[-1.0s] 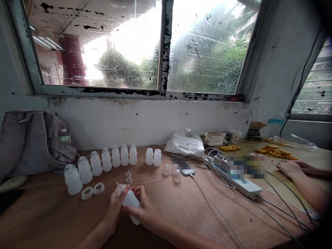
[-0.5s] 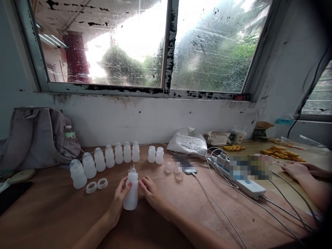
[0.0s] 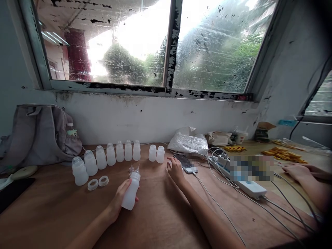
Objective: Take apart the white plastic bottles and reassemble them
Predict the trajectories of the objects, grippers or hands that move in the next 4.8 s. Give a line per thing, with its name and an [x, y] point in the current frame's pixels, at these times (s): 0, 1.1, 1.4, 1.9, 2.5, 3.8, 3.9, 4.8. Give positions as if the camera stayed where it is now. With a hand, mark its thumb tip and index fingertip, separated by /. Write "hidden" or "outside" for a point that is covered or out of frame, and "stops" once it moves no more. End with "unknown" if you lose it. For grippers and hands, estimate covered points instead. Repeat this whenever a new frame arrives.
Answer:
white plastic bottle with nipple top: [131, 192] [130, 191] [132, 193] [134, 194] [135, 195] [137, 191] [138, 185] [144, 152]
clear plastic cap: [169, 167] [155, 166] [147, 171] [144, 176] [144, 177] [143, 177] [142, 174] [145, 142]
left hand: [132, 179]/[137, 183] [131, 178]/[136, 185] [133, 180]/[138, 187] [136, 183]/[140, 187] [140, 191]/[141, 187] [141, 192]/[139, 185] [139, 190]/[138, 180] [127, 185]/[133, 176]
right hand: [169, 164]/[165, 159] [159, 164]/[157, 160] [153, 172]/[150, 164] [149, 176]/[147, 169] [148, 177]/[145, 169] [146, 178]/[144, 172] [144, 174]/[142, 169] [146, 144]/[145, 140]

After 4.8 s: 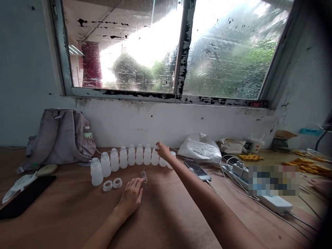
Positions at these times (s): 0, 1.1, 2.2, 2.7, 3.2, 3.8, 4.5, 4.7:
white screw ring: [118, 183] [118, 183] [117, 183] [134, 184] [140, 189] [149, 190] [149, 195] [149, 194]
clear silicone nipple: [144, 180] [144, 180] [146, 180] [153, 184] [154, 185] [151, 190] [150, 195] [149, 194]
left hand: [141, 189]/[147, 180] [141, 190]/[145, 181] [134, 185]/[133, 177] [146, 195]/[150, 186] [142, 191]/[140, 182] [151, 196]/[150, 185] [153, 202]/[151, 189] [151, 196]/[152, 190]
right hand: [157, 149]/[156, 145] [158, 150]/[157, 145] [147, 180]/[147, 178] [156, 185]/[155, 183] [155, 186]/[154, 184] [155, 195]/[149, 187] [159, 192]/[151, 185] [159, 192]/[151, 185]

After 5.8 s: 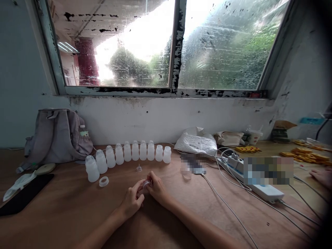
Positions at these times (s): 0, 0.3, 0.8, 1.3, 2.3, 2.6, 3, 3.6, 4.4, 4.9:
white plastic bottle: [159, 154] [159, 154] [159, 154] [158, 154] [146, 179] [147, 179] [147, 179] [147, 180] [146, 180] [142, 198]
white screw ring: [146, 185] [146, 185] [147, 182] [135, 176] [136, 176] [137, 178] [138, 177] [139, 178] [138, 176] [130, 187]
clear silicone nipple: [144, 185] [145, 186] [143, 182] [132, 176] [133, 176] [134, 177] [134, 177] [135, 177] [135, 174] [125, 182]
left hand: [143, 195]/[148, 182] [143, 195]/[148, 183] [143, 181]/[142, 177] [134, 174]/[134, 174] [134, 174]/[135, 177] [135, 175]/[135, 179] [134, 175]/[135, 169] [135, 176]/[134, 171] [135, 175]/[135, 169] [135, 179]/[138, 182]
right hand: [149, 185]/[149, 182] [150, 186]/[148, 182] [149, 183]/[147, 179] [159, 159]/[159, 150] [147, 186]/[146, 174] [148, 186]/[146, 172] [148, 187]/[146, 172] [148, 187]/[146, 172] [146, 187]/[146, 178] [141, 192]/[137, 191]

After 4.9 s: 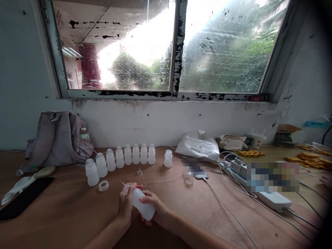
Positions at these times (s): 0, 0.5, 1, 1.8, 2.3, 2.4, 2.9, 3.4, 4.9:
white plastic bottle: [143, 204] [145, 212] [143, 197] [140, 186] [139, 184] [138, 183] [137, 185] stops
clear plastic cap: [186, 175] [186, 175] [186, 175] [182, 173] [160, 166] [160, 166] [153, 176] [152, 178] [153, 179]
white screw ring: [130, 192] [129, 199] [136, 181] [140, 178] [148, 176] [146, 175] [147, 178] [147, 180] [148, 181]
clear silicone nipple: [125, 186] [123, 194] [133, 175] [141, 173] [152, 174] [150, 171] [151, 176] [152, 178] [153, 180]
left hand: [135, 183]/[138, 187] [136, 195]/[138, 196] [138, 184]/[138, 176] [146, 193]/[144, 185] [139, 182]/[140, 180] [137, 179]/[138, 178] [138, 181]/[139, 181] [139, 183]/[139, 182] [139, 184]/[139, 183]
right hand: [141, 197]/[138, 196] [146, 198]/[139, 219] [143, 190]/[137, 198] [179, 173]/[179, 171] [167, 165]/[164, 162] [167, 166]/[164, 162] [158, 178]/[158, 174] [158, 174]/[155, 173] [159, 182]/[155, 173]

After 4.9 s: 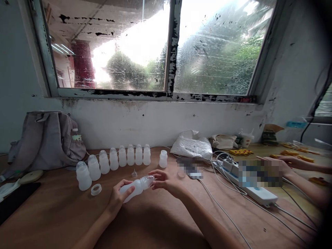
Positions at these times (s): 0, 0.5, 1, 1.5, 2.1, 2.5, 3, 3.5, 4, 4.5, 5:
white plastic bottle: [132, 190] [132, 190] [132, 190] [132, 193] [133, 191] [150, 174] [155, 156] stops
clear plastic cap: [148, 181] [148, 180] [148, 181] [145, 188] [146, 186] [158, 166] [156, 148] stops
white screw ring: [143, 183] [143, 183] [143, 183] [142, 189] [142, 187] [156, 168] [156, 151] stops
white screw ring: [96, 190] [96, 190] [96, 190] [96, 190] [96, 190] [96, 190] [96, 190] [96, 190] [94, 189] [109, 195] [127, 202]
clear silicone nipple: [148, 181] [148, 181] [148, 181] [146, 188] [146, 186] [159, 166] [156, 148] stops
clear silicone nipple: [134, 174] [134, 174] [134, 174] [134, 174] [134, 174] [134, 174] [134, 174] [134, 174] [134, 174] [139, 186] [140, 191]
left hand: [134, 186]/[134, 186] [133, 186]/[133, 186] [133, 186]/[133, 186] [126, 186]/[130, 192] [126, 184]/[130, 188] [133, 190]/[132, 180] [131, 193]/[132, 185] [123, 187]/[125, 180] [112, 186]/[116, 177] [119, 185]/[125, 181] [129, 203]/[133, 190]
right hand: [154, 183]/[150, 175] [153, 182]/[149, 175] [152, 183]/[149, 175] [149, 190]/[149, 183] [149, 186]/[147, 180] [158, 168]/[159, 161] [158, 150]/[155, 145] [157, 149]/[155, 145] [139, 170]/[139, 166] [140, 190]/[138, 187] [142, 193]/[141, 189]

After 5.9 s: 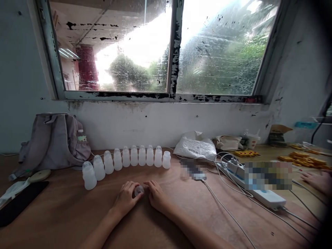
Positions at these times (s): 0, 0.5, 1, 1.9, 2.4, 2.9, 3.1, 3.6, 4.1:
white plastic bottle: [167, 160] [167, 160] [167, 160] [167, 160] [167, 160] [166, 159] [166, 163] [145, 183] [147, 184]
white screw ring: [139, 191] [140, 192] [143, 191] [147, 189] [143, 187] [138, 183] [136, 182] [135, 181] [136, 185]
clear silicone nipple: [140, 190] [140, 192] [142, 191] [144, 190] [139, 187] [134, 185] [132, 184] [131, 182] [132, 185]
left hand: [141, 193]/[141, 186] [141, 190]/[141, 187] [141, 188]/[143, 185] [145, 192]/[145, 185] [141, 186]/[140, 187] [135, 183]/[134, 184] [133, 182]/[131, 180] [131, 181]/[131, 182] [133, 181]/[133, 185]
right hand: [153, 195]/[143, 184] [152, 194]/[143, 186] [148, 193]/[147, 191] [150, 190]/[149, 186] [151, 183]/[151, 175] [164, 163]/[167, 160] [165, 167]/[168, 165] [148, 191]/[146, 176] [151, 189]/[148, 175]

